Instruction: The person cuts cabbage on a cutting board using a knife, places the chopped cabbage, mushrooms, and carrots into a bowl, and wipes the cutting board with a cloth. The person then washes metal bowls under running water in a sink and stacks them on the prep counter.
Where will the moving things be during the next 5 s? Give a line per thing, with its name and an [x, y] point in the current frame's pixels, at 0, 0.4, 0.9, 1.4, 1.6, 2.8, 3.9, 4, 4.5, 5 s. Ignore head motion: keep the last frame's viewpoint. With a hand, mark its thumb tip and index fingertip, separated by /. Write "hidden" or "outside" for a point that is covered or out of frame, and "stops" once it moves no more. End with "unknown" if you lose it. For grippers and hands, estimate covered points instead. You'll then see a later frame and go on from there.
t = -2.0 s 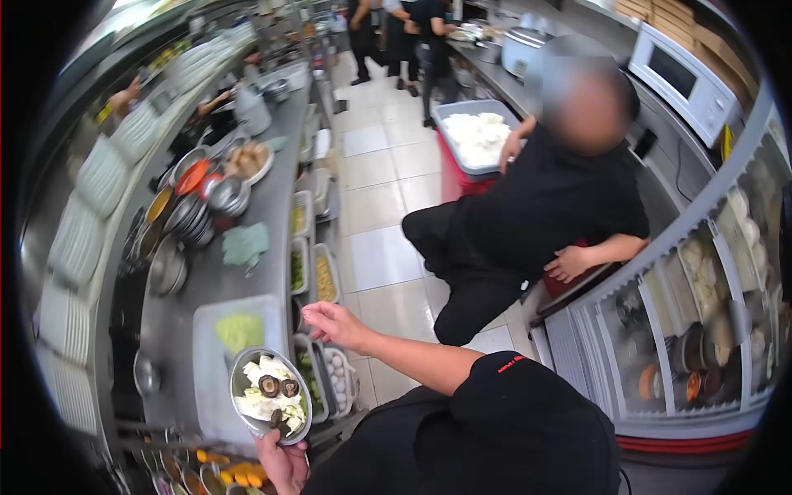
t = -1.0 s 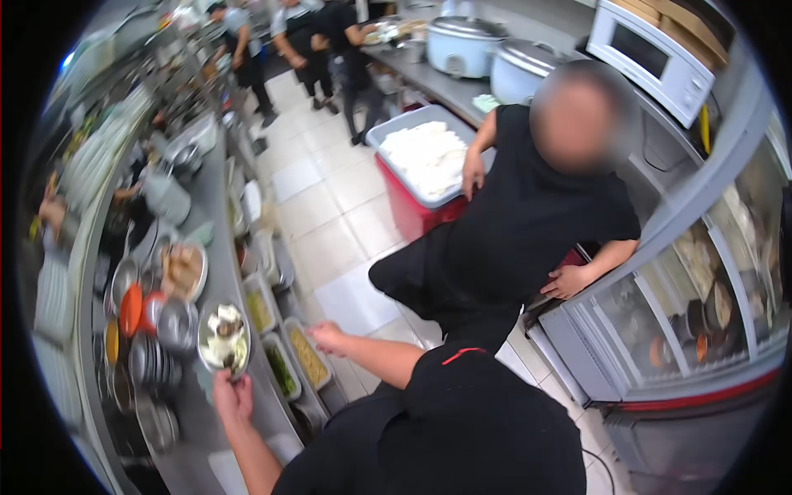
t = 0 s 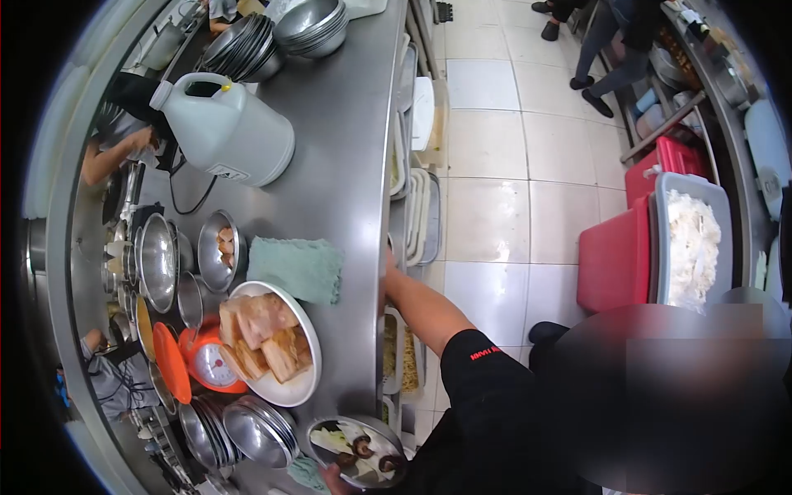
small steel bowl of vegetables and mushrooms: [356, 452] [353, 446] [355, 441] [350, 438] [347, 436] outside outside outside outside hidden
handful of carrot strips: hidden hidden hidden hidden [398, 264] outside outside outside outside hidden
left hand: [325, 466]/[333, 445] [334, 466]/[334, 447] [336, 462]/[334, 447] [330, 455]/[336, 441] [338, 454]/[339, 445] outside outside [236, 486]/[234, 486] [202, 484]/[192, 481] [207, 447]/[199, 432]
right hand: [351, 251]/[351, 250] [335, 256]/[337, 255] [333, 249]/[332, 250] [354, 236]/[348, 238] [395, 255]/[391, 252] outside outside outside outside/[514, 485] outside/[518, 487]

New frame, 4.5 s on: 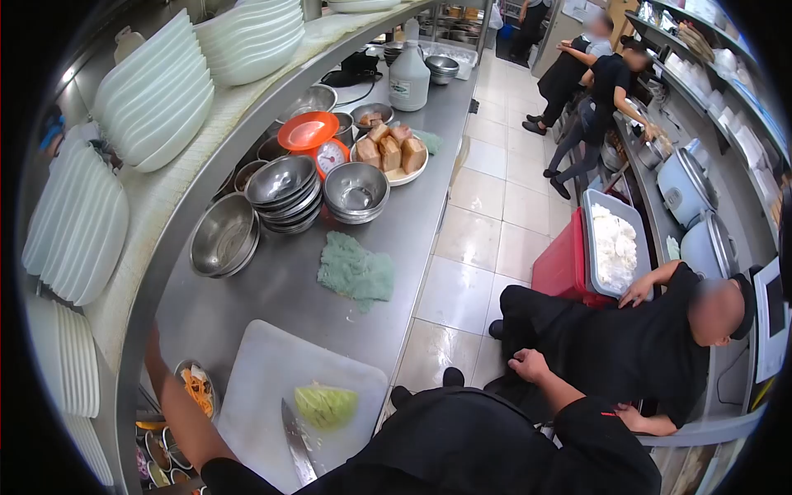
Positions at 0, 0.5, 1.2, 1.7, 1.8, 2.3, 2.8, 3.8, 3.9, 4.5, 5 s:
crumpled green cloth: [355, 270] [355, 270] [355, 270] [355, 270] [355, 270] [355, 270] [355, 270] [293, 273] [286, 273] [398, 298] [298, 284]
left hand: [147, 301]/[134, 296] [276, 196]/[261, 195] [294, 209]/[283, 188] [294, 204]/[287, 178] [303, 211]/[295, 184] [403, 281]/[402, 250] [319, 297]/[310, 266] [292, 274]/[289, 250] [286, 282]/[278, 258] [414, 307]/[412, 285] [359, 369]/[331, 335]
right hand: [510, 363]/[516, 357] [512, 374]/[517, 371] [511, 396]/[515, 401] [460, 372]/[469, 370] [469, 371]/[478, 368] [521, 418]/[527, 422] [507, 411]/[513, 415] [510, 434]/[514, 441] [512, 440]/[516, 446] [514, 402]/[517, 403] [525, 428]/[532, 428]

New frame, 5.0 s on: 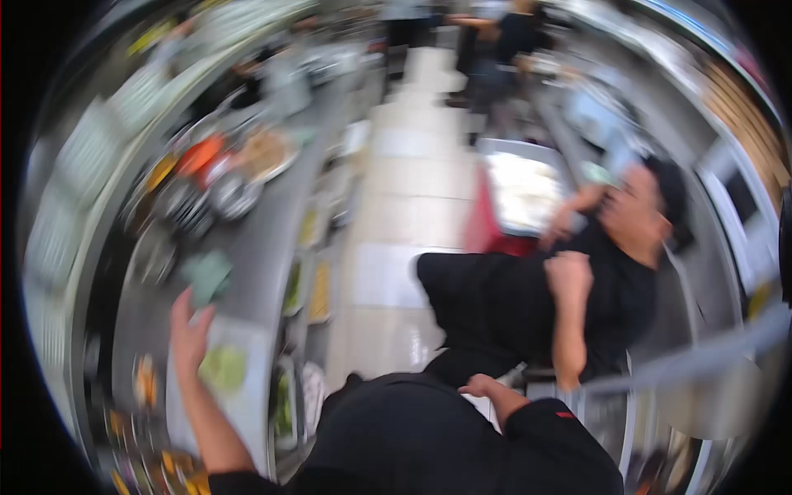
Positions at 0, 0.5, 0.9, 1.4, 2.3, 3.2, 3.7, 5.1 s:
chef's knife with yellow handle: hidden [220, 428] [201, 408] [199, 414] stops
pale green cabbage wedge: [224, 368] [224, 368] [224, 368] [219, 358] [321, 278] [227, 216] [212, 256] hidden
medium steel bowl: [177, 200] [177, 200] [177, 200] [177, 200] [175, 198] [244, 217] [208, 246] outside
left hand: [208, 312]/[189, 288] [246, 471]/[224, 462] [232, 455]/[212, 445] [210, 360]/[209, 359] [172, 221]/[170, 215] [233, 264]/[217, 251] [206, 293]/[187, 281] unknown
right hand: [456, 390]/[469, 389] [360, 341]/[362, 335] [240, 374]/[234, 346] [221, 376]/[220, 346] [321, 263]/[310, 268] [242, 239]/[223, 213] [262, 244]/[263, 226] [314, 173]/[309, 168]

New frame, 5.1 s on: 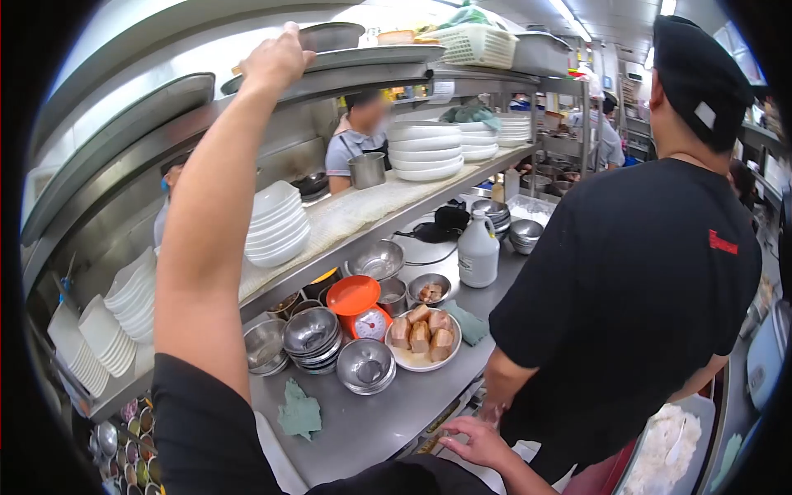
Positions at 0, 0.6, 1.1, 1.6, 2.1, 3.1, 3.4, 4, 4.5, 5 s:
crumpled green cloth: [298, 411] [298, 411] [298, 411] [298, 411] [298, 411] [298, 411] [298, 411] [298, 411] [290, 412] [305, 430]
chef's knife with yellow handle: [217, 478] [217, 478] [217, 478] [217, 478] [217, 478] [217, 478] [217, 478] [214, 476] [222, 475] outside
left hand: [313, 56]/[293, 39] [353, 85]/[349, 72] [79, 147]/[76, 140] [82, 149]/[80, 150] [58, 353]/[51, 323] unknown
right hand: [443, 443]/[444, 428] [430, 456]/[429, 444] [363, 492]/[365, 480] outside outside [69, 383]/[67, 337] [75, 388]/[65, 353] [223, 388]/[229, 385] [276, 408]/[290, 390] [301, 435]/[309, 418]

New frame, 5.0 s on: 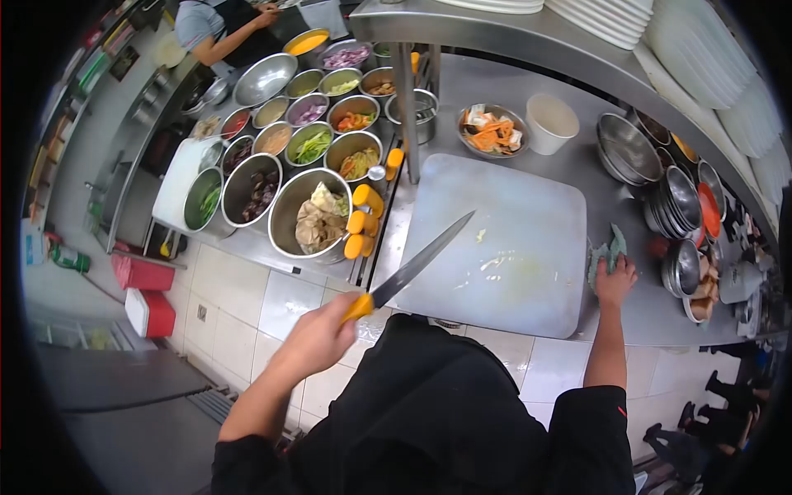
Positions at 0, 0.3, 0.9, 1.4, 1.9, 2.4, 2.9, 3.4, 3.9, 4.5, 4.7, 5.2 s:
crumpled green cloth: [606, 257] [606, 257] [606, 259] [607, 263] [570, 250] [439, 291] [517, 208] [405, 357] [637, 313] [565, 362] [607, 344] [597, 278]
chef's knife with yellow handle: [408, 270] [320, 327] [346, 270] [351, 266] stops
left hand: [352, 323]/[355, 295] [276, 385]/[279, 355] [346, 265]/[336, 265] [375, 271]/[362, 240] [401, 326]/[422, 332] [405, 311]/[433, 320] [379, 314]/[392, 326] [393, 331]/[406, 338] [497, 362]/[501, 370] [553, 350]/[564, 355] [557, 358]/[564, 370] [310, 202]/[315, 201]
right hand: [603, 261]/[620, 254] [604, 261]/[621, 253] [603, 262]/[622, 254] [597, 276]/[615, 264] [559, 266]/[571, 252] [449, 316]/[444, 299] [511, 214]/[523, 202] [420, 367]/[415, 347] [632, 303]/[648, 301] [577, 373]/[576, 364] [617, 351]/[615, 338] [594, 289]/[603, 276]

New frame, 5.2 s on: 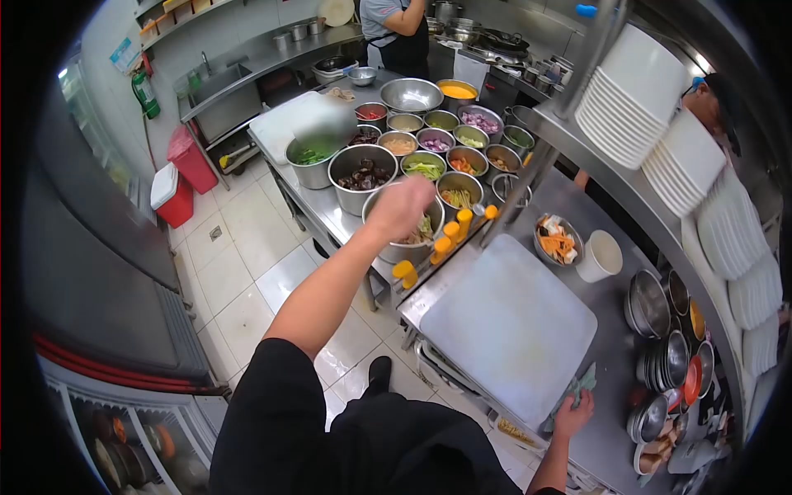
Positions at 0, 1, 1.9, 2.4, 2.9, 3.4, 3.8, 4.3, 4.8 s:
large steel mixing bowl: [648, 303] [648, 303] [648, 303] [648, 303] [646, 305] [639, 325] [532, 296] [345, 98] [280, 70]
right hand: [572, 398]/[583, 391] [563, 480]/[573, 476] outside [614, 393]/[612, 392] [651, 318]/[642, 321] [628, 360]/[628, 358] [542, 341]/[543, 337] [365, 93]/[366, 92] [290, 70]/[292, 74]

